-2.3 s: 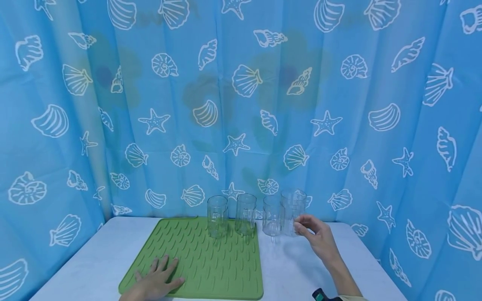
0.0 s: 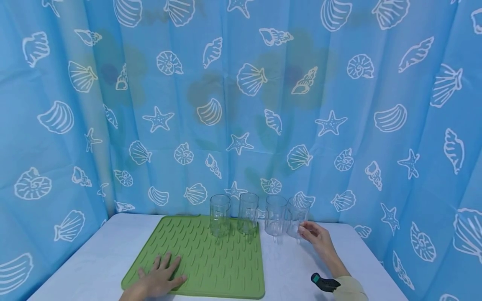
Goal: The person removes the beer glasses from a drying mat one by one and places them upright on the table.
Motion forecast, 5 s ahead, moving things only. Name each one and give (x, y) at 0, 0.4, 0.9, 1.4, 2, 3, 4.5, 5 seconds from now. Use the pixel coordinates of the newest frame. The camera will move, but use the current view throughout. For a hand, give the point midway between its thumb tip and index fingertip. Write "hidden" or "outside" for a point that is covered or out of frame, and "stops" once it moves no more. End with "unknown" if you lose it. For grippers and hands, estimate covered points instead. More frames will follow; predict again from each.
right hand: (301, 222) (301, 222) (302, 223) (303, 218) (283, 213) (253, 220) (248, 218) (247, 219)

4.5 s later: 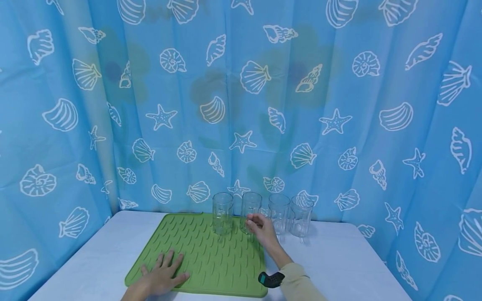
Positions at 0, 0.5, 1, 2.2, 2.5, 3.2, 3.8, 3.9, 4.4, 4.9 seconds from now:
clear beer glass: (251, 213) (250, 215) (247, 216) (250, 214) (251, 213) (256, 211) (260, 209) stops
left hand: (193, 259) (193, 259) (193, 259) (192, 259) (193, 259) (209, 245) (228, 210) (231, 206) (240, 198) (246, 199)
right hand: (251, 216) (249, 217) (249, 223) (256, 222) (257, 220) (263, 216) (270, 211) stops

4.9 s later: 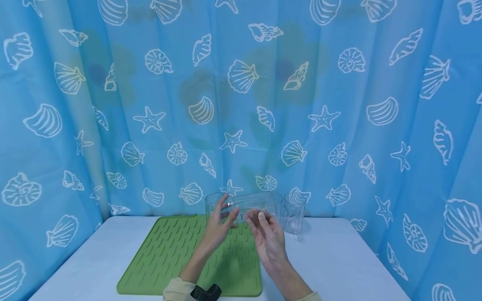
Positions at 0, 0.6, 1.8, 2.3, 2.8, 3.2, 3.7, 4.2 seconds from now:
clear beer glass: (250, 207) (247, 205) (242, 214) (240, 218) (239, 220) (239, 220) (242, 222) (253, 225)
left hand: (237, 198) (232, 194) (232, 193) (237, 197) (239, 200) (239, 200) (235, 204) (218, 222)
right hand: (262, 209) (257, 211) (257, 212) (245, 224) (245, 227) (245, 229) (245, 231) (256, 235)

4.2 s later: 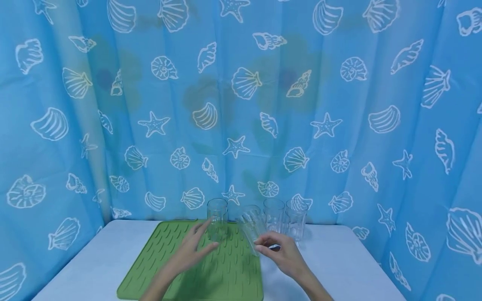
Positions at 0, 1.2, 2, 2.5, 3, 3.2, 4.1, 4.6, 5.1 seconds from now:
clear beer glass: (255, 230) (272, 238) (275, 242) stops
left hand: (220, 226) (185, 264) stops
right hand: (258, 241) (274, 245) (279, 250) (279, 251) (279, 252) (281, 250) (252, 256) (233, 253) (226, 241)

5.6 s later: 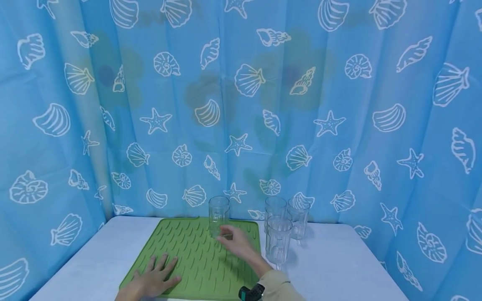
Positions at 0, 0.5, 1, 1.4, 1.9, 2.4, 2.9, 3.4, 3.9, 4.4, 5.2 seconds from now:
clear beer glass: (219, 217) (219, 217) (221, 218) (220, 219) (218, 221) (225, 220) (233, 221) (242, 221) (246, 220) (247, 217) (249, 213)
left hand: (186, 263) (186, 263) (186, 263) (186, 264) (186, 263) (185, 263) (185, 263) (186, 263) (186, 264) (187, 262) (211, 228)
right hand: (223, 229) (220, 225) (221, 228) (223, 227) (220, 229) (227, 229) (236, 233) (245, 232) (248, 233) (251, 229) (255, 222)

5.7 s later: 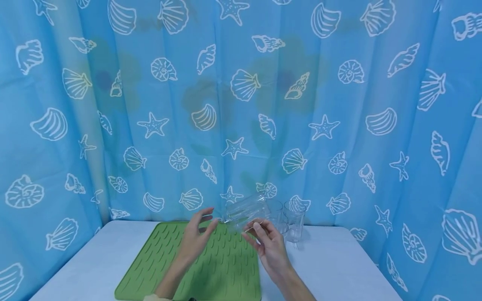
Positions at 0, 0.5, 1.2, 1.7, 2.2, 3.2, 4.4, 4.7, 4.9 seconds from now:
clear beer glass: (248, 214) (249, 213) (246, 211) (246, 211) (241, 213) (240, 225) stops
left hand: (221, 211) (229, 204) (232, 203) (230, 201) (226, 198) (237, 204) (238, 205) (234, 207) (230, 211)
right hand: (257, 220) (259, 219) (259, 218) (257, 219) (266, 216) (244, 233) stops

